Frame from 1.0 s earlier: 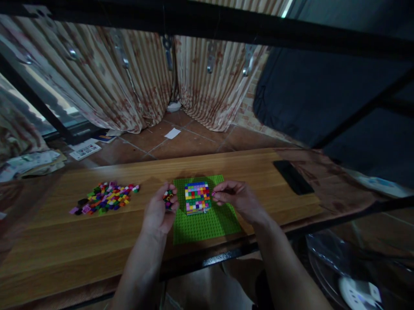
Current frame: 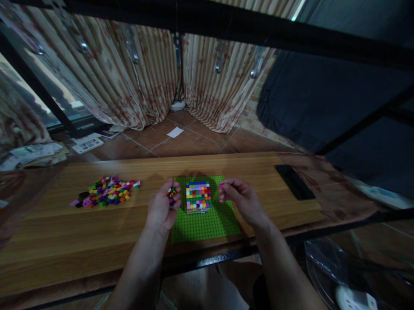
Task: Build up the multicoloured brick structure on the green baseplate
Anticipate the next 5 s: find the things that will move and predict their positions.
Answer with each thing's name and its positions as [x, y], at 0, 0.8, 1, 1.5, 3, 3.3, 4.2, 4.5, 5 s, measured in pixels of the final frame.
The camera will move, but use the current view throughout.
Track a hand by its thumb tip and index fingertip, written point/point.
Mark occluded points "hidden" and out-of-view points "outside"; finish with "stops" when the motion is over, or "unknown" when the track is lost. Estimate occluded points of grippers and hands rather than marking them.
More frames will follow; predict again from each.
small pink brick: [221, 187] [196, 190] [196, 192] [200, 193] [204, 192] [202, 191] [200, 193] hidden hidden
left hand: [177, 179]/[176, 185] [198, 190]/[198, 199] [199, 192]/[199, 200] [184, 182]/[185, 187] [177, 178]/[186, 187] [179, 182]/[185, 187] [185, 186]/[187, 190] stops
right hand: [223, 185]/[221, 187] [201, 193]/[195, 190] [201, 195]/[195, 191] [203, 195]/[199, 193] [209, 195]/[202, 190] [208, 196]/[202, 192] [206, 195]/[200, 193] [200, 197]/[198, 196] [196, 194]/[200, 181]

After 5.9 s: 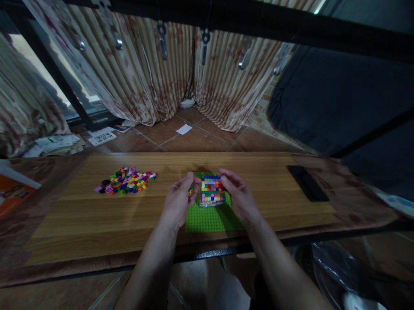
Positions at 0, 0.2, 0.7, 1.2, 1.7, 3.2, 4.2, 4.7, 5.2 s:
small green brick: hidden hidden hidden [208, 182] [209, 184] [225, 177] hidden hidden hidden
small red brick: hidden [191, 183] [188, 185] [203, 183] [204, 183] [197, 182] stops
left hand: [198, 175]/[200, 183] [195, 178]/[202, 180] [206, 181]/[208, 179] [203, 178]/[205, 188] [206, 180]/[204, 191] [200, 182]/[198, 184] stops
right hand: [221, 179]/[220, 172] [225, 177]/[222, 173] [202, 191]/[199, 184] [211, 185]/[207, 181] [208, 187]/[206, 182] [226, 180]/[225, 173] [218, 191]/[208, 185] [222, 184]/[219, 178] [218, 184]/[217, 178]

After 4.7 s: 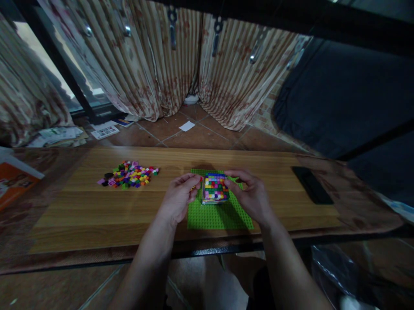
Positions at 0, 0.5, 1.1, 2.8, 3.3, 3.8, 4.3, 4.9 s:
small red brick: [202, 178] [202, 179] [202, 178] [201, 175] [196, 173] [203, 173] [218, 174] [237, 176]
left hand: [204, 178]/[201, 181] [205, 178]/[201, 181] [204, 177]/[201, 181] [201, 180]/[198, 177] [198, 178]/[196, 174] [202, 174]/[197, 182] [211, 184]/[207, 189] [201, 178]/[200, 178]

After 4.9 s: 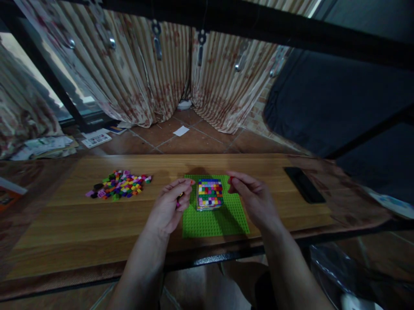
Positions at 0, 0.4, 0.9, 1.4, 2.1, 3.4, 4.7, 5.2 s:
handful of small mixed bricks: [179, 201] [179, 200] hidden hidden hidden hidden [179, 194] [179, 193]
small red brick: [230, 181] [224, 186] [213, 189] [218, 189] [215, 188] hidden hidden hidden
small orange brick: hidden hidden hidden hidden hidden [204, 188] [219, 188] [222, 188]
left hand: [193, 186]/[192, 185] [194, 184]/[192, 185] [193, 184]/[191, 185] [191, 184]/[191, 184] [196, 185]/[194, 187] [205, 189]/[204, 197] [185, 181]/[186, 179] [182, 180]/[185, 179]
right hand: [232, 180]/[228, 174] [225, 188]/[224, 187] [218, 192]/[211, 192] [221, 191]/[216, 187] [217, 187]/[216, 179] [207, 192]/[203, 188] [221, 193]/[218, 193] [223, 190]/[221, 187]

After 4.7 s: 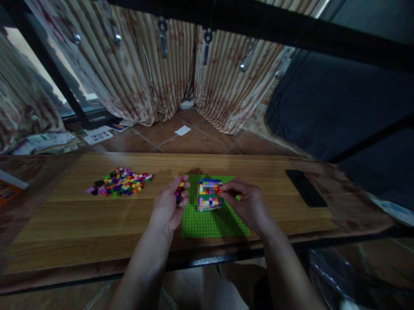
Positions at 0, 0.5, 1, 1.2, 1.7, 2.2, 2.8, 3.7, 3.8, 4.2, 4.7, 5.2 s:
handful of small mixed bricks: [180, 193] [179, 192] [180, 192] [180, 192] [183, 194] [187, 199] hidden hidden hidden hidden hidden hidden
small yellow brick: [182, 183] [181, 183] [182, 184] [182, 184] [184, 185] [196, 186] [208, 190] [234, 183] [232, 185] [224, 192] stops
left hand: [186, 180]/[187, 179] [183, 179]/[186, 178] [183, 180]/[187, 178] [184, 180]/[187, 178] [185, 178]/[191, 179] [197, 184]/[202, 180] [207, 186]/[207, 200] [199, 180]/[198, 188] stops
right hand: [222, 193]/[219, 193] [225, 190]/[223, 187] [221, 191]/[224, 187] [220, 191]/[224, 187] [220, 189]/[224, 188] [212, 190]/[207, 183] [208, 194]/[202, 190] [235, 185]/[230, 181] [232, 188]/[227, 183] [223, 193]/[226, 190] [222, 188]/[224, 185] [222, 189]/[224, 186]

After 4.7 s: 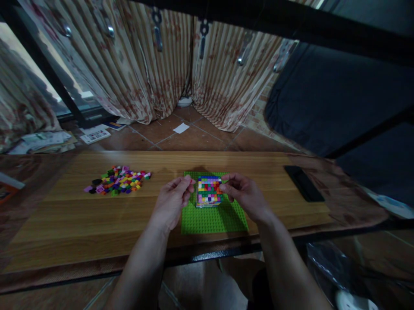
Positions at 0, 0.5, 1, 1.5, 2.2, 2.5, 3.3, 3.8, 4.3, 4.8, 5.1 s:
small red brick: hidden hidden [195, 182] [200, 186] [210, 181] [220, 179] [214, 186] [210, 191] hidden hidden hidden
left hand: [196, 177]/[195, 185] [197, 177]/[194, 185] [197, 177]/[197, 186] [201, 181]/[202, 195] [203, 184]/[201, 193] [204, 187]/[202, 195] [200, 180]/[198, 194] [199, 180]/[197, 193] [200, 182]/[195, 196] [199, 184]/[194, 198] [196, 184]/[192, 198]
right hand: [220, 185]/[222, 182] [220, 185]/[222, 183] [221, 184]/[225, 184] [204, 191]/[200, 183] [213, 184]/[209, 182] [223, 179]/[219, 179] [214, 199]/[209, 197] [213, 195]/[210, 196] [207, 190]/[203, 191] stops

